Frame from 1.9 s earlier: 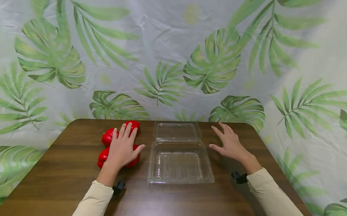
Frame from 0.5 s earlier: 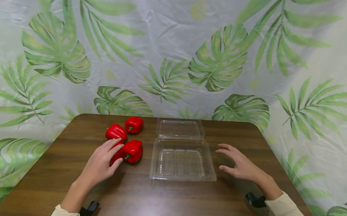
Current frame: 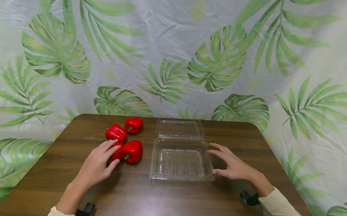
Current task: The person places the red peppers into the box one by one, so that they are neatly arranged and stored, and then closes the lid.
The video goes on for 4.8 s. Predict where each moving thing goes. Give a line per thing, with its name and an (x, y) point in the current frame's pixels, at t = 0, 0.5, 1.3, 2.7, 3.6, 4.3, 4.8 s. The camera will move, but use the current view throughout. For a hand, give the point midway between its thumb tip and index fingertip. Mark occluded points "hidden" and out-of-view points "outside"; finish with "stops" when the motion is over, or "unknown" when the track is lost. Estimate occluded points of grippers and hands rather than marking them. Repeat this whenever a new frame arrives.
red bell pepper: (114, 154) (114, 154) (113, 154) (111, 157) (109, 158) (108, 158) (106, 157)
left hand: (122, 153) (118, 152) (119, 148) (115, 155) (114, 156) stops

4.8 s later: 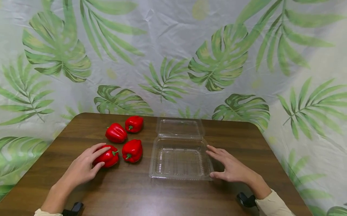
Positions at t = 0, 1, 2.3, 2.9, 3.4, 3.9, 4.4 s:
red bell pepper: (106, 156) (110, 143) (136, 138) (153, 141) (164, 143) (168, 148) (172, 152)
left hand: (112, 155) (114, 143) (140, 139) (159, 140) (169, 143) (174, 147) (179, 151)

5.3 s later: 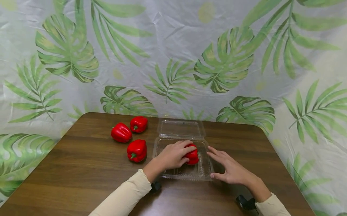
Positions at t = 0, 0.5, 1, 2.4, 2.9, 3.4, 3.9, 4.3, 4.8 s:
left hand: (195, 153) (194, 151) (196, 150) (176, 138) (146, 137) (142, 143) (143, 145) (142, 150) (143, 149)

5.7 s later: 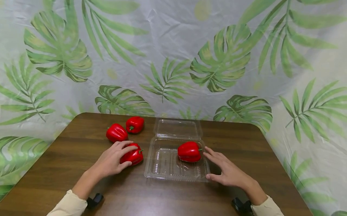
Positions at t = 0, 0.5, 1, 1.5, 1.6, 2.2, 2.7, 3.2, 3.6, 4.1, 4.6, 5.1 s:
red bell pepper: (132, 155) (131, 154) (131, 154) (132, 153) (131, 152) (135, 151) (142, 152) (153, 155) (165, 158) (177, 162) (183, 165) (188, 166)
left hand: (138, 155) (138, 155) (138, 155) (137, 154) (137, 153) (140, 152) (146, 153) (157, 156) (169, 158) (182, 160) (188, 163) (192, 165)

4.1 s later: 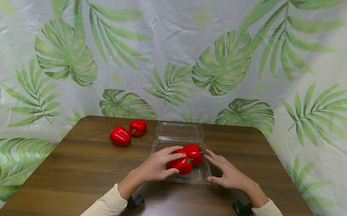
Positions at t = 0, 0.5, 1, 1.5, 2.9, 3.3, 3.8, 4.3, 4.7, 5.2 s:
red bell pepper: (179, 163) (185, 166) (189, 168) stops
left hand: (184, 163) (190, 166) (194, 167) (195, 168) (197, 168) (197, 169) (198, 169) (197, 168) (193, 166) (151, 140)

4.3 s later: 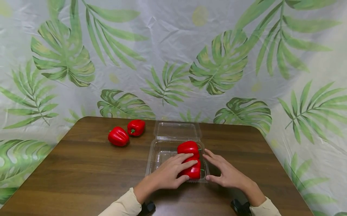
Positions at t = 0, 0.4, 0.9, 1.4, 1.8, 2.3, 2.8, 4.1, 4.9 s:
red bell pepper: (119, 136) (119, 136) (119, 136) (119, 136) (119, 136) (119, 136) (119, 136) (117, 140) (115, 142)
left hand: (196, 167) (191, 165) (149, 140) (118, 128) (121, 129) (124, 128) (123, 130) (123, 135) (121, 138)

